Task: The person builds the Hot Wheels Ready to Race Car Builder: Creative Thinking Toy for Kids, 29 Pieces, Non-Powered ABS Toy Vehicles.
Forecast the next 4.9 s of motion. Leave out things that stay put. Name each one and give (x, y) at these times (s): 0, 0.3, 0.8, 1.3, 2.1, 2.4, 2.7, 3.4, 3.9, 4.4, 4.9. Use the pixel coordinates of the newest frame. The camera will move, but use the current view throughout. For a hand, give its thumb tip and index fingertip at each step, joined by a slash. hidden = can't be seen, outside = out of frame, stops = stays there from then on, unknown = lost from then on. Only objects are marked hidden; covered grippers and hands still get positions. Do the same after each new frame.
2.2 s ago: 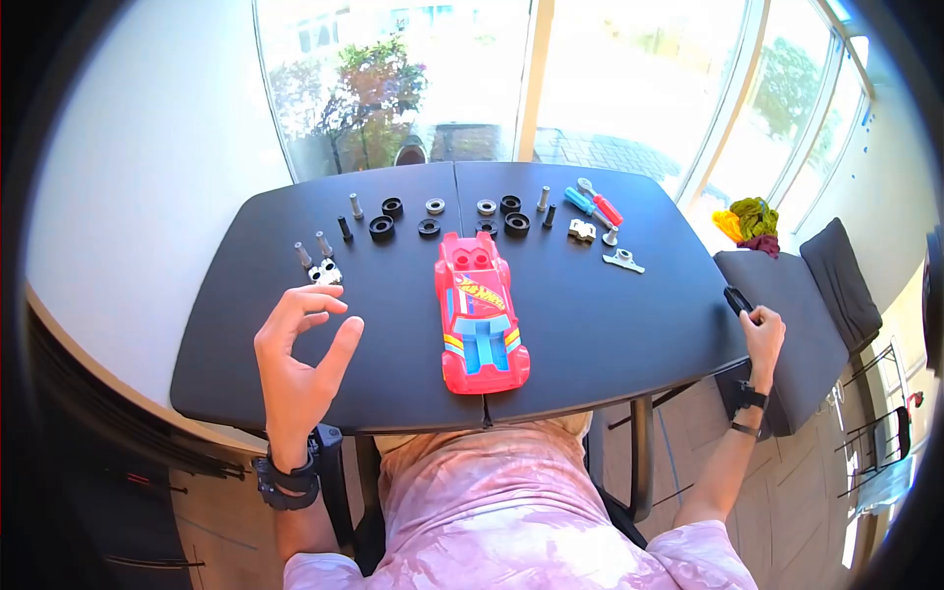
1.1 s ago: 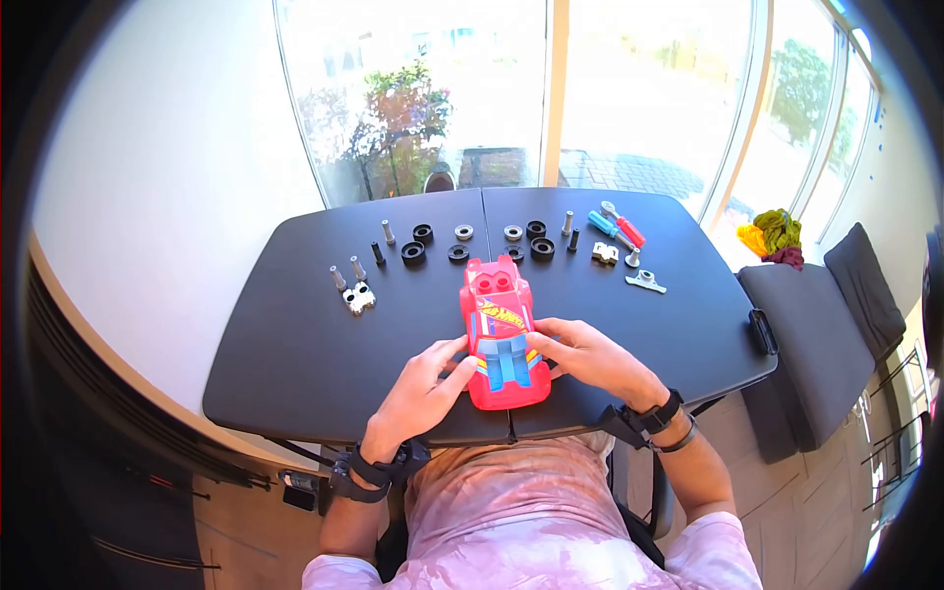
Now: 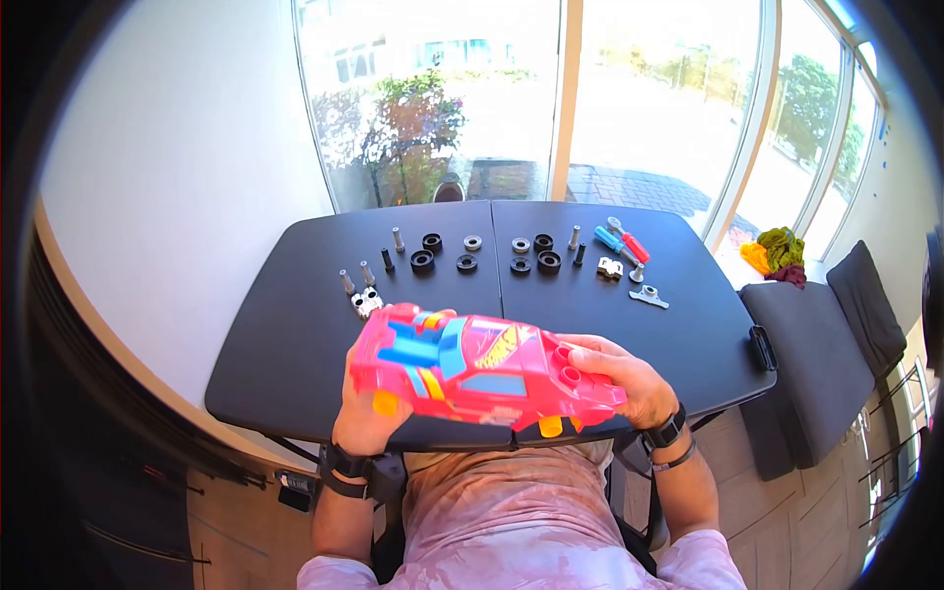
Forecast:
red toy car body: (484, 369) (495, 301) (537, 303) (572, 295) (568, 292) stops
black toy tire: (422, 263) (422, 263) (422, 263) (422, 263) (428, 261) (443, 257) (504, 308) (563, 340) stops
black wheel rim: (468, 264) (468, 264) (468, 264) (468, 264) (468, 264) (468, 264) (468, 264) (468, 264) (468, 264) (467, 264) (519, 316)
left hand: (400, 359)/(415, 310) (407, 324)/(464, 305) (483, 382)/(502, 352) (343, 261)/(344, 255) (427, 275)/(420, 251) (447, 269)/(438, 245) (508, 336)/(500, 279) (526, 377)/(484, 367) (457, 259)/(451, 252) (464, 261)/(465, 254) (514, 344)/(502, 331)
right hand: (570, 346)/(540, 343) (562, 342)/(532, 312) (576, 331)/(537, 335) (600, 326)/(562, 324) (596, 328)/(558, 328) (593, 323)/(553, 324) (590, 326)/(550, 326) (591, 327)/(559, 326) stops

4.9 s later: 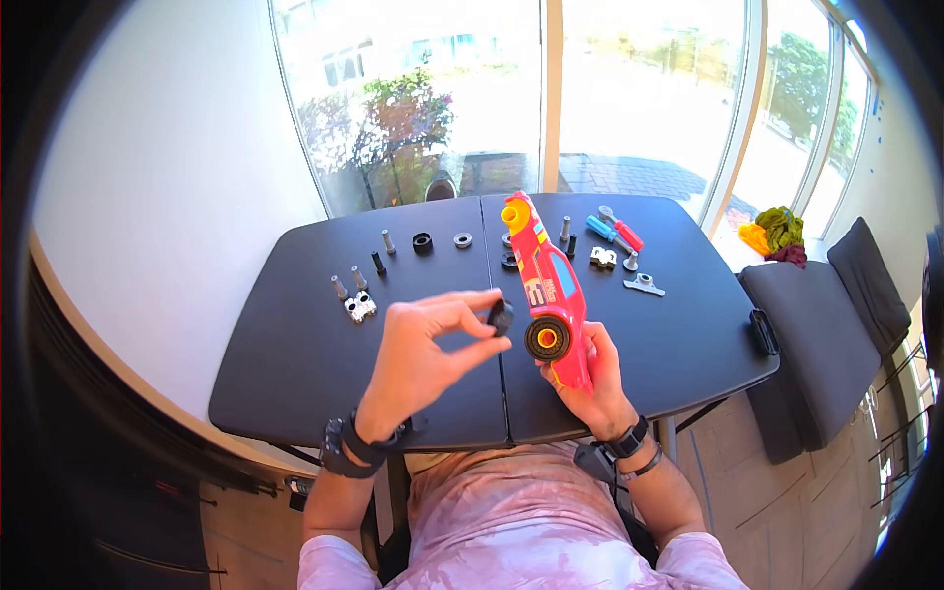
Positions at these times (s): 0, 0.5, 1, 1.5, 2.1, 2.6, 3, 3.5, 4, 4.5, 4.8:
black wheel rim: (500, 317) (540, 341) (539, 344) (540, 347) (548, 341) stops
black toy bolt: (379, 263) (379, 263) (379, 263) (379, 263) (379, 263) hidden hidden hidden hidden (462, 286) (536, 347)
left hand: (500, 344)/(487, 331) (543, 365)/(551, 319) (537, 372)/(547, 322) (527, 371)/(547, 323) (491, 336)/(481, 332) (413, 226)/(417, 221) (419, 242)/(422, 235) (388, 254)/(390, 252) (412, 288)/(411, 274) (464, 281)/(458, 271) (520, 367)/(512, 354)

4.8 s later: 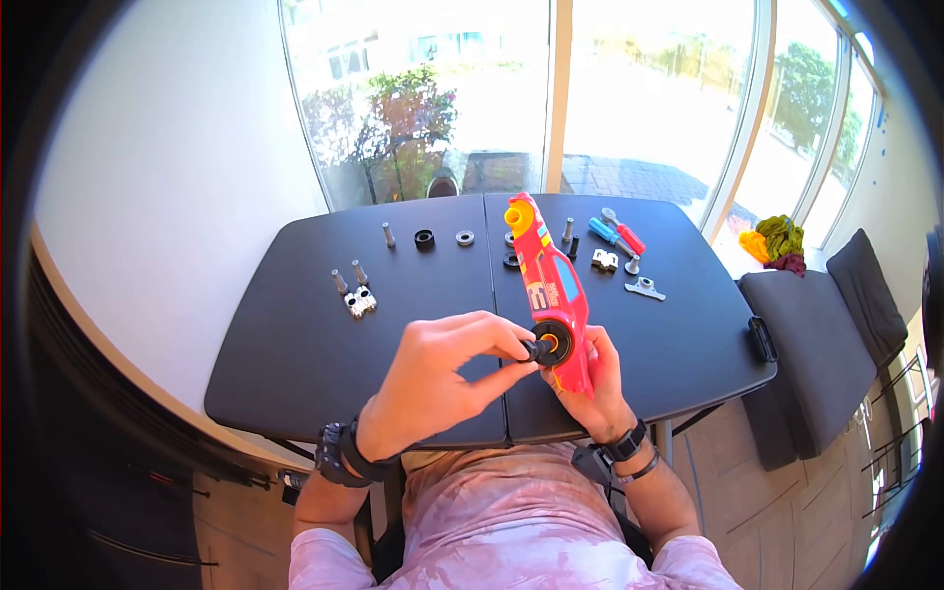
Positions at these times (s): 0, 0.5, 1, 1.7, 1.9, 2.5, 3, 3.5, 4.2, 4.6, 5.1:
black toy tire: (425, 240) (425, 240) (425, 240) (425, 240) (425, 240) (425, 240) (425, 240) (425, 240) (433, 225) (436, 220) (519, 212)
left hand: (524, 368)/(517, 355) (546, 372)/(554, 329) (543, 352)/(563, 319) (540, 358)/(545, 330) (553, 367)/(551, 341) (558, 368)/(557, 343) (542, 354)/(536, 336) (550, 358)/(538, 340) (431, 234)/(434, 219) (449, 226)/(440, 209) (527, 233)/(523, 190)

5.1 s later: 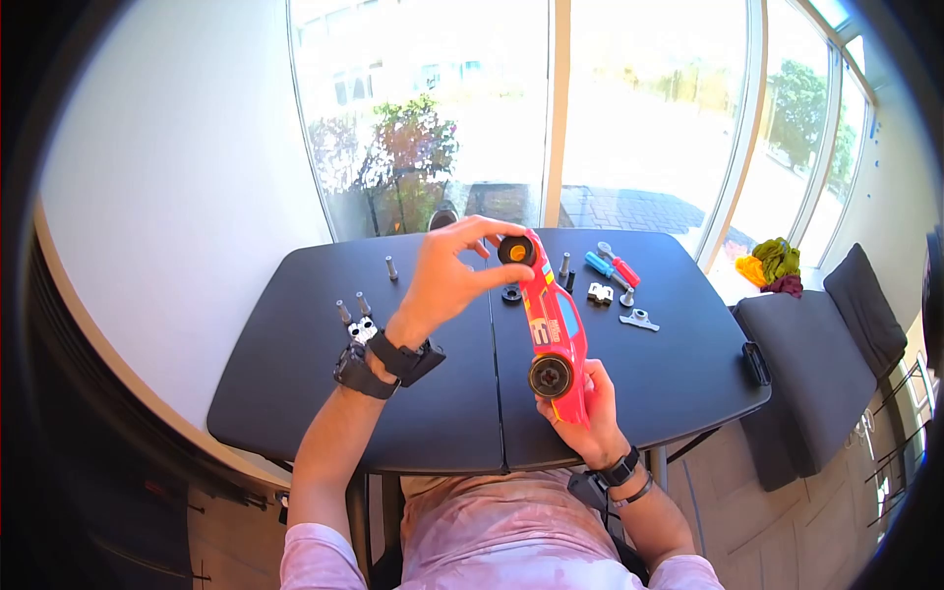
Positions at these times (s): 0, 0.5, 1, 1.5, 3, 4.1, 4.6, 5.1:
gray wheel rim: (466, 274) (466, 274) (468, 243) (470, 211) (507, 259) stops
gray toy bolt: (392, 268) (392, 268) (392, 268) (392, 268) (392, 268) hidden hidden (446, 238)
left hand: (524, 272)/(521, 232) (465, 223)/(470, 230) (467, 277)/(469, 267) (474, 225)/(475, 200) (509, 270)/(506, 241) (446, 224)/(439, 227) (391, 271)/(393, 272) (450, 236)/(444, 227)

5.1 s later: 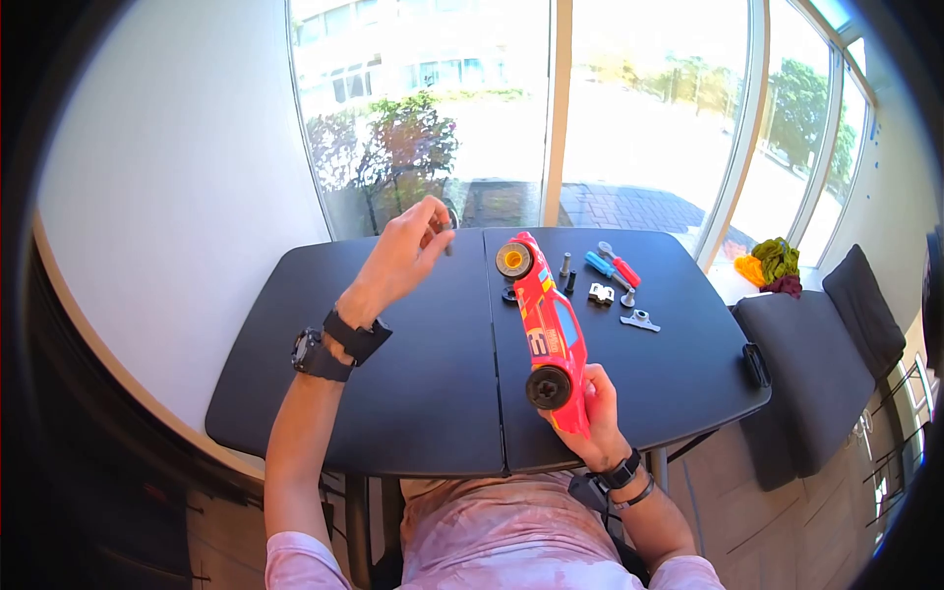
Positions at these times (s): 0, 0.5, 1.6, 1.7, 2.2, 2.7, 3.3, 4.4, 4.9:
gray toy bolt: (445, 239) (503, 250) (508, 261) (510, 262) stops
left hand: (450, 236)/(443, 227) (503, 259)/(494, 242) (506, 270)/(504, 216) (516, 275)/(514, 221) (502, 270)/(504, 216) (523, 280)/(512, 223) (515, 283)/(510, 254) (505, 264)/(492, 252) (527, 287)/(502, 268)

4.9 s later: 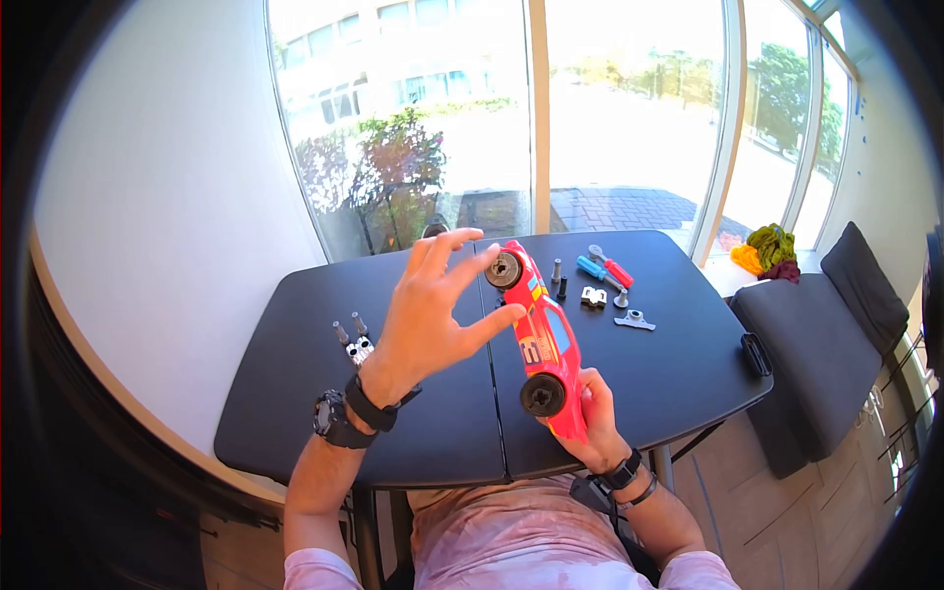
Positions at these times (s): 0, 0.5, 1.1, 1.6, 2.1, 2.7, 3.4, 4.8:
red toy car body: (544, 339) (544, 338) (504, 342) (454, 324) (446, 327) (444, 330) (437, 329) (434, 327)
black toy tire: (504, 270) (503, 268) (460, 281) (406, 248) (403, 250) (400, 252) (393, 254) hidden
black toy tire: hidden hidden hidden (521, 304) (537, 308) (483, 358) (483, 364) (470, 364)
black wheel rim: hidden (501, 308) (501, 308) (501, 308) (501, 308) (501, 308) (501, 308) (496, 328)
left hand: (510, 298)/(484, 281) (524, 367)/(500, 347) (477, 346)/(490, 335) (409, 338)/(455, 323) (396, 344)/(442, 331) (397, 346)/(446, 330) (389, 346)/(438, 328) (386, 348)/(435, 328)
right hand: (576, 370)/(543, 369) (576, 368)/(546, 364) (532, 382)/(541, 332) (538, 313)/(528, 307) (541, 317)/(543, 311) (492, 382)/(488, 330) (520, 302)/(538, 323) (511, 348)/(499, 330)

